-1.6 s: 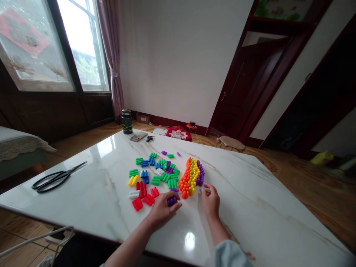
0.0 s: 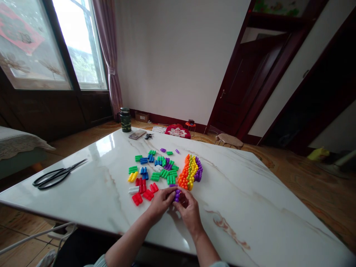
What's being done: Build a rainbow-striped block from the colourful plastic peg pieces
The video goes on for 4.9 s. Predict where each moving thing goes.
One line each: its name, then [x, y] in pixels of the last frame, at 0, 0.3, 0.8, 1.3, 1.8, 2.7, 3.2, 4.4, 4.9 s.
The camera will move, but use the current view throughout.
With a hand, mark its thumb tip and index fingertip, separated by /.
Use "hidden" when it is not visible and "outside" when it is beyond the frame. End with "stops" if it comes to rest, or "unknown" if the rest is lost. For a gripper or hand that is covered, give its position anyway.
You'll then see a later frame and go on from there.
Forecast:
purple peg cluster: [178, 195] [180, 193] [199, 186] [196, 184] hidden hidden hidden hidden hidden
purple three-peg piece: [168, 165] [168, 165] [168, 165] [168, 165] [168, 165] [168, 164] hidden hidden [172, 194]
left hand: [176, 193]/[180, 188] [177, 193]/[180, 189] [178, 192]/[180, 191] [178, 193]/[179, 192] [177, 194]/[179, 194] [170, 171]/[169, 160] [163, 170]/[170, 162] [168, 196]/[177, 184] [170, 198]/[177, 186]
right hand: [175, 201]/[178, 188] [179, 199]/[182, 188] [196, 187]/[200, 182] [196, 185]/[196, 186] [196, 187]/[197, 194] [191, 195]/[191, 201] [191, 195]/[191, 200] [175, 194]/[174, 186] [179, 193]/[177, 189]

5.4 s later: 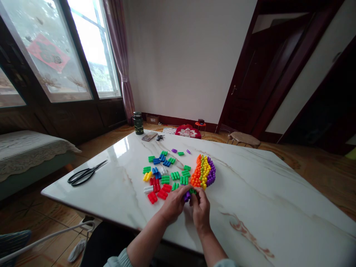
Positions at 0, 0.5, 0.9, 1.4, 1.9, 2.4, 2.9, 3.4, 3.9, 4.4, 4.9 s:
purple three-peg piece: [187, 197] [183, 200] [185, 227] [185, 227] [185, 227] [198, 211] [192, 203] [189, 204] stops
green peg piece: [192, 191] [191, 193] [190, 191] [188, 186] [180, 189] stops
purple two-peg piece: [174, 151] [174, 151] [174, 151] [174, 151] [174, 151] [174, 151] [174, 151] [175, 150] [179, 147] [176, 153] [173, 160]
purple single peg: [188, 152] [188, 152] [188, 152] [188, 152] [188, 152] [188, 152] [188, 152] [188, 152] [188, 152] [193, 153] [175, 161]
purple two-peg piece: hidden [177, 189] [174, 185] [178, 186] [174, 183] [187, 201] [185, 201] stops
left hand: [185, 199]/[193, 188] [182, 189]/[185, 190] [180, 184]/[182, 182] [176, 189]/[179, 183] [171, 187]/[176, 182] [181, 202]/[190, 201] [185, 200]/[192, 192] [174, 156]/[177, 150] [179, 149]/[180, 146] [192, 155]/[193, 154] [176, 150]/[176, 156]
right hand: [194, 193]/[191, 190] [195, 193]/[193, 192] [194, 191]/[193, 190] [190, 193]/[192, 183] [186, 196]/[183, 192] [195, 211]/[192, 201] [191, 204]/[191, 192] [186, 208]/[189, 195] [186, 211]/[188, 197] [187, 211]/[188, 197] [188, 208]/[187, 196]

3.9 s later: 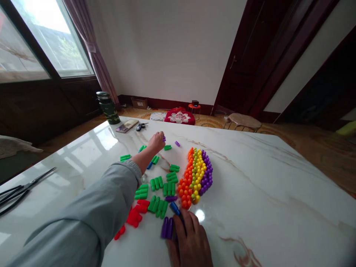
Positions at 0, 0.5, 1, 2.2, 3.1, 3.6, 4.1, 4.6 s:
purple two-peg piece: [164, 139] [159, 149] [150, 164] hidden hidden hidden [138, 249] [140, 233]
purple single peg: [178, 144] [182, 147] [154, 165] hidden hidden hidden hidden hidden
purple single peg: [171, 199] [171, 199] [171, 199] [163, 184] [157, 188] hidden hidden hidden
left hand: [164, 141]/[166, 137] [182, 149]/[183, 147] [154, 148]/[156, 155] [165, 191]/[165, 187] [161, 195]/[162, 194] [174, 239]/[176, 229] [156, 217]/[159, 208] [146, 199]/[158, 196]
right hand: [171, 237]/[173, 216] [172, 238]/[173, 216] [172, 237]/[172, 217] [172, 239]/[170, 216] [173, 246]/[167, 233] [177, 251]/[177, 226] [201, 232]/[201, 224] [192, 233]/[191, 224]

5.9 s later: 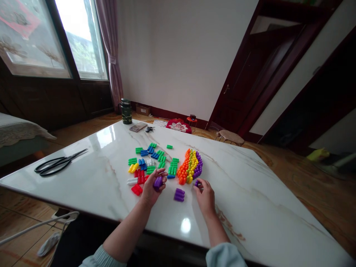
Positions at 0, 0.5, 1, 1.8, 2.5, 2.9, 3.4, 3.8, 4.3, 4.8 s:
purple two-peg piece: [158, 182] [159, 182] [160, 182] [168, 187] [197, 184] [194, 184] [189, 182] stops
purple single peg: hidden hidden hidden hidden hidden hidden hidden [165, 187] [184, 185] [201, 182]
left hand: [158, 170]/[164, 170] [158, 170]/[164, 170] [161, 170]/[166, 171] [170, 177]/[174, 177] [174, 178]/[177, 179] [173, 177]/[176, 180] [172, 176]/[176, 180] [167, 173]/[175, 175] [164, 174]/[176, 175] [163, 172]/[176, 176]
right hand: [197, 186]/[197, 180] [196, 183]/[195, 179] [195, 182]/[196, 177] [171, 192]/[169, 179] [198, 186]/[198, 182] [197, 187]/[196, 182] [193, 185]/[193, 186] [189, 187]/[186, 187] [171, 187]/[166, 182] [201, 183]/[200, 180]

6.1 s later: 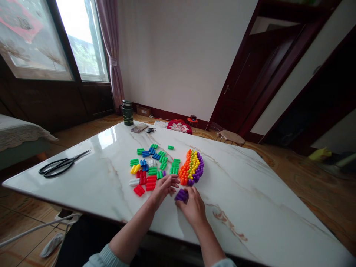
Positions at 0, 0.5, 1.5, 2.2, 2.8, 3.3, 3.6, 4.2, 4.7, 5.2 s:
purple three-peg piece: [181, 196] [207, 187] [199, 178] [199, 178] [199, 178] [199, 178] [199, 178] [199, 178] hidden hidden
purple single peg: [164, 174] [164, 174] [164, 174] [164, 174] [164, 174] [172, 182] [177, 188] [188, 189] [199, 184] [196, 184]
left hand: [171, 176]/[177, 177] [175, 179]/[178, 177] [175, 180]/[178, 177] [170, 191]/[173, 191] [161, 182]/[165, 174] [165, 179]/[170, 178] [173, 188]/[174, 187] [176, 193]/[177, 192] stops
right hand: [181, 199]/[183, 190] [208, 189]/[206, 180] [197, 188]/[197, 186] [172, 195]/[172, 195] [173, 196]/[172, 198] [172, 196]/[172, 196] [172, 194]/[174, 185] [189, 190]/[188, 188] [199, 185]/[199, 184] [197, 189]/[194, 187]

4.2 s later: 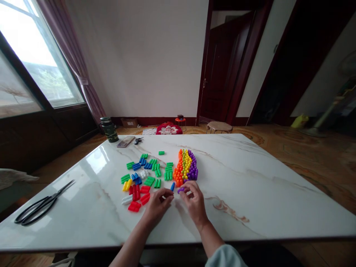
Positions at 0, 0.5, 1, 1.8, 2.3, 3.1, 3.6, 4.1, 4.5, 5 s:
blue single peg: [172, 186] [172, 186] [172, 186] [172, 186] [172, 186] [172, 186] [171, 185] [167, 184] [163, 180] [163, 180]
purple single peg: [181, 190] [193, 181] [191, 182] [190, 182] [187, 181] hidden hidden hidden hidden hidden
left hand: [173, 197]/[174, 196] [174, 197]/[175, 197] [173, 197]/[174, 197] [172, 197]/[174, 197] [172, 196]/[174, 196] [172, 196]/[174, 196] [171, 195]/[176, 190] [168, 193]/[171, 187] [165, 193]/[167, 186] [164, 193]/[167, 188]
right hand: [184, 190]/[183, 188] [195, 182]/[195, 181] [193, 187]/[191, 185] [193, 187]/[190, 184] [191, 183]/[187, 177] [193, 182]/[192, 183] [186, 189]/[185, 194] stops

